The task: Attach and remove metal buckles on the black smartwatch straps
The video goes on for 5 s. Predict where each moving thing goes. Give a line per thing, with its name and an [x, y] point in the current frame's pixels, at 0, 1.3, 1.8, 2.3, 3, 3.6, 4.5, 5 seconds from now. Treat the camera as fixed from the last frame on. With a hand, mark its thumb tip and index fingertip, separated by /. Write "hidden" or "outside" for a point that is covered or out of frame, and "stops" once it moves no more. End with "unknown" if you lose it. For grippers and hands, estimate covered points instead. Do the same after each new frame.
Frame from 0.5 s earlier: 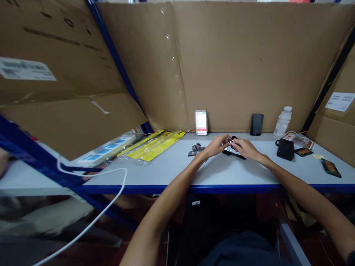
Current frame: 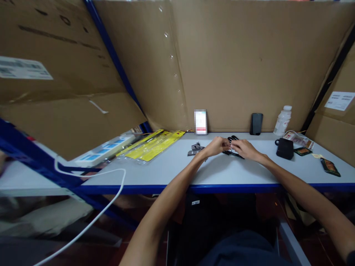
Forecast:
left hand: [230, 148]/[229, 150] [225, 148]/[228, 149] stops
right hand: [232, 146]/[232, 150] [235, 156]/[233, 155] stops

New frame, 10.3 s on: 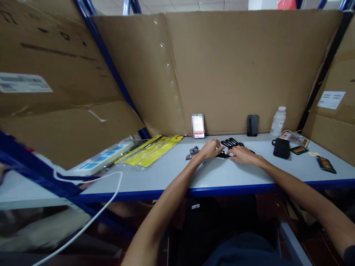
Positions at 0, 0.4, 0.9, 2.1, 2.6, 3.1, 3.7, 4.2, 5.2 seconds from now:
left hand: [226, 147]/[221, 153] [226, 145]/[222, 152] [227, 147]/[224, 153] [218, 155]/[220, 154] stops

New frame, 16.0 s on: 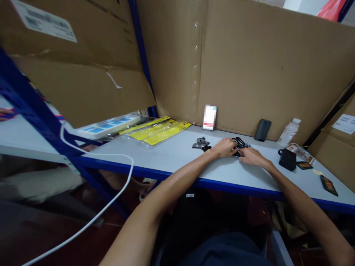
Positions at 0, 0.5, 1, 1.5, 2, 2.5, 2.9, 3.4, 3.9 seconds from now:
black smartwatch strap: [237, 151] [245, 136] [253, 146] [254, 146] [249, 143] stops
black smartwatch strap: hidden hidden hidden [246, 153] [244, 151] [240, 153] [235, 151] stops
left hand: [236, 149]/[235, 149] [230, 134]/[230, 135] [206, 128]/[208, 130] [199, 136]/[200, 136] [205, 143]/[202, 141] [203, 138]/[203, 136] [225, 143]/[226, 143] [231, 148]/[231, 147] [231, 143]/[231, 140]
right hand: [241, 158]/[242, 158] [250, 146]/[251, 148] [254, 152]/[258, 153] [252, 148]/[259, 154] [245, 151]/[250, 155] [242, 156]/[245, 157] [240, 156]/[241, 156] [240, 158]/[240, 158] [237, 155]/[238, 150]

